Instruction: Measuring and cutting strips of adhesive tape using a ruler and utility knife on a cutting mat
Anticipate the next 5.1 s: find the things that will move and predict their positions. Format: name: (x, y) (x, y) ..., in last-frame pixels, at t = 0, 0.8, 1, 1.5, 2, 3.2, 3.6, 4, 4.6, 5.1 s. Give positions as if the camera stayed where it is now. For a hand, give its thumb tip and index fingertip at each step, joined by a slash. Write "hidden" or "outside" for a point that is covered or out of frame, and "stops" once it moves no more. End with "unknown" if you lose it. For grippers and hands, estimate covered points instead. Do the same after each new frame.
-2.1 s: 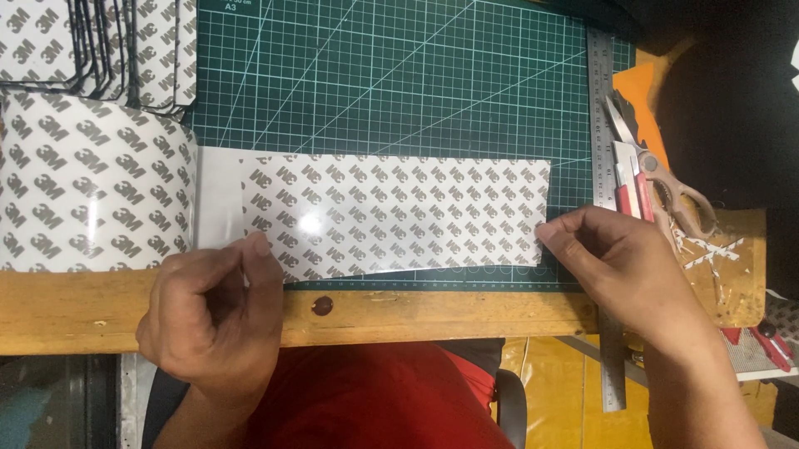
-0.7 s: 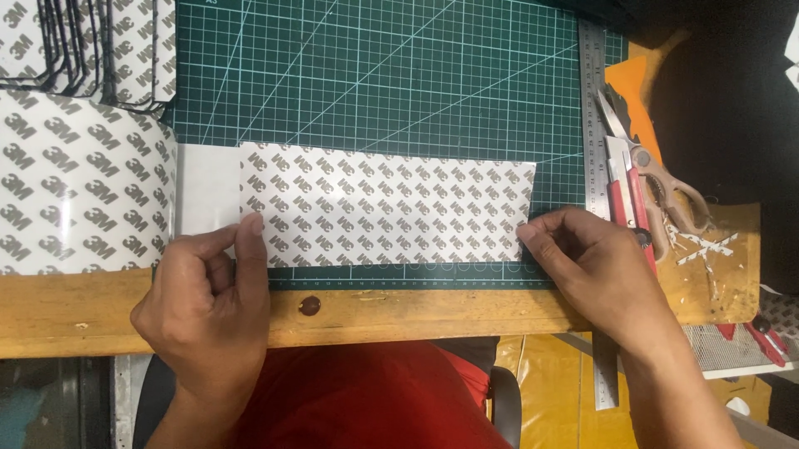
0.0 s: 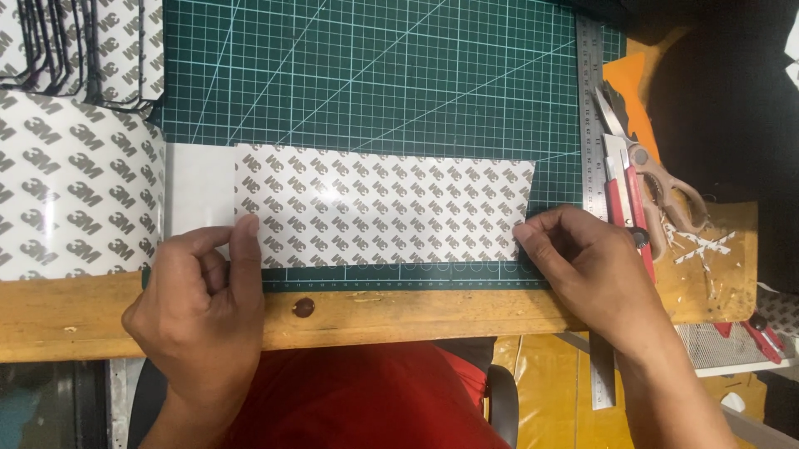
3M-printed backing paper strip: (382, 208) (382, 209) (381, 209) (379, 209) (380, 208) (382, 208) (384, 206) (385, 206) (391, 205) (402, 204)

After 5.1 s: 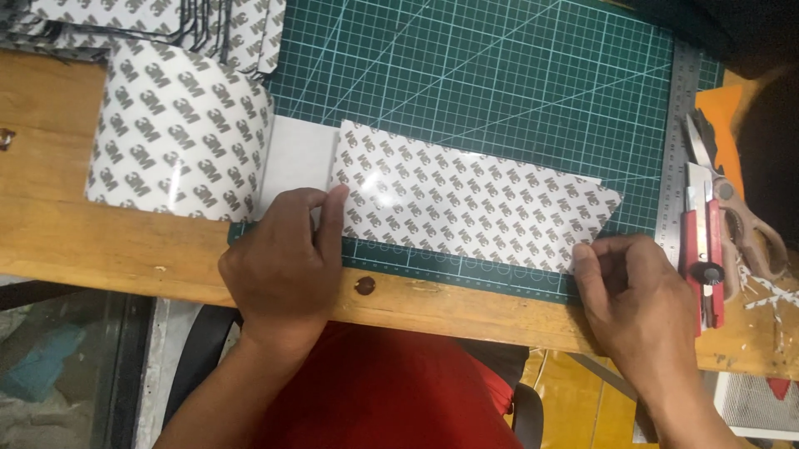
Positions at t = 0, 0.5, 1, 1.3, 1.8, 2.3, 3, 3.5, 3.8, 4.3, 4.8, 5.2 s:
left hand: (341, 191)/(319, 211) (345, 191)/(323, 214) (344, 190)/(322, 221) (344, 189)/(318, 227) (344, 190)/(319, 229) (344, 189)/(318, 226) (343, 189)/(318, 226) (342, 189)/(319, 226) (345, 188)/(319, 219) (335, 192)/(343, 160) (328, 194)/(341, 166) (316, 210)/(338, 168)
right hand: (583, 253)/(599, 256) (584, 255)/(600, 258) (585, 254)/(602, 257) (585, 254)/(602, 257) (584, 255)/(602, 257) (585, 254)/(603, 258) (585, 256)/(604, 258) (587, 255)/(602, 258) (584, 255)/(604, 254) (583, 263)/(580, 207) (585, 256)/(610, 205) (601, 254)/(592, 191)

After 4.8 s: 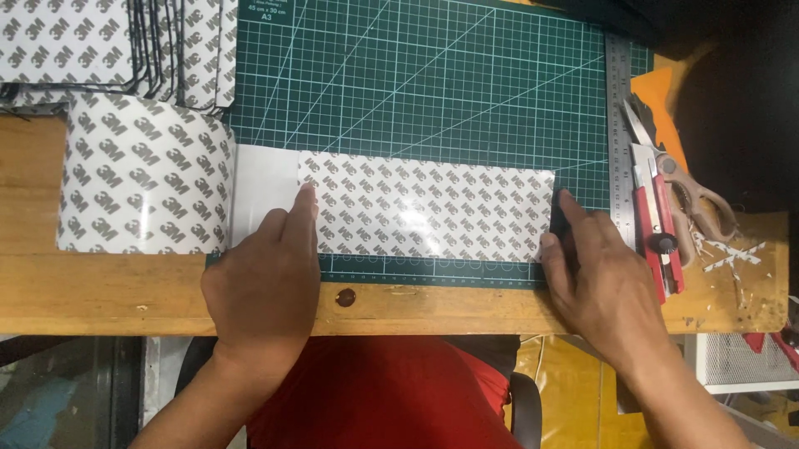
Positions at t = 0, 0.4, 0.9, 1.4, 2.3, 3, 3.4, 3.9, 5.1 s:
left hand: (297, 214)/(305, 185) (287, 230)/(303, 187) (327, 227)/(316, 197) (408, 276)/(369, 186) (407, 281)/(384, 190) (406, 279)/(372, 186) (407, 279)/(374, 187) (408, 279)/(372, 186) (410, 263)/(349, 168)
right hand: (547, 242)/(564, 190) (561, 238)/(546, 179) (544, 235)/(548, 187) (546, 229)/(541, 186) (494, 284)/(509, 235) (526, 257)/(533, 237) (600, 267)/(609, 236) (550, 198)/(525, 171) (600, 221)/(581, 191)

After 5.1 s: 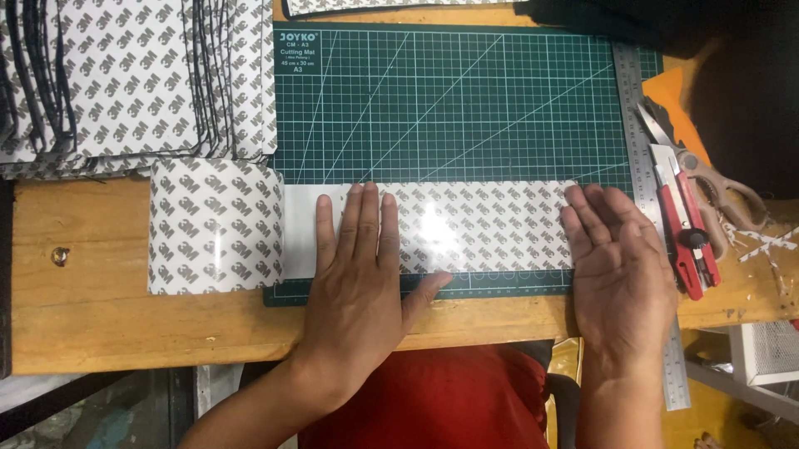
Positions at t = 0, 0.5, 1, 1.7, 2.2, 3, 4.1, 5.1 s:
roll of 3M tape: (216, 226) (216, 226) (216, 226) (212, 227) (212, 229) (212, 228) (205, 230) (177, 230)
3M-printed backing paper strip: (457, 227) (457, 227) (457, 227) (457, 227) (456, 226) (430, 229) (456, 230) (453, 281)
left hand: (451, 279)/(387, 196) (444, 273)/(383, 196) (297, 301)/(137, 291) (266, 274)/(130, 237) (260, 279)/(129, 242) (267, 282)/(128, 240) (256, 282)/(122, 245) (226, 311)/(58, 227)
right hand: (631, 223)/(609, 196) (631, 228)/(609, 200) (635, 234)/(636, 218) (429, 299)/(420, 279) (553, 258)/(589, 222) (445, 276)/(446, 247) (554, 250)/(552, 221) (569, 265)/(600, 209)

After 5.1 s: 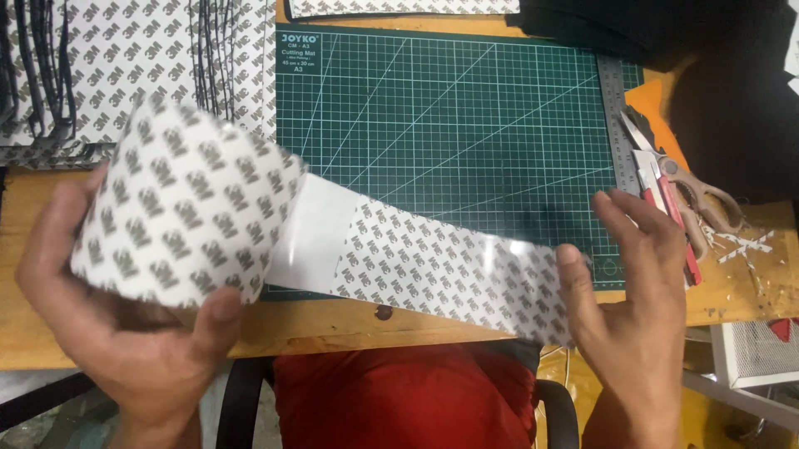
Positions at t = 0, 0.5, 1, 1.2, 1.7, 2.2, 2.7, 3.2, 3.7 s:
roll of 3M tape: (187, 206) (441, 85) (509, 75) (534, 91) (590, 109) (625, 174) (624, 194) (614, 195) (611, 205)
3M-printed backing paper strip: (452, 272) (491, 313) (450, 333) (451, 356) (405, 324) (376, 252) (372, 230) stops
left hand: (231, 289)/(72, 195) (434, 152)/(395, 22) (487, 88)/(496, 10) (515, 96)/(519, 20) (495, 275)/(496, 217) (448, 275)/(443, 236) (429, 255)/(446, 224) (408, 254)/(453, 213) (408, 251)/(448, 213)
right hand: (562, 257)/(592, 202) (511, 208)/(563, 106) (567, 179)/(586, 102) (545, 144)/(550, 94) (589, 134)/(607, 111) (626, 213)/(647, 186) (599, 247)/(623, 237) (572, 246)/(577, 242) (558, 251)/(578, 271)

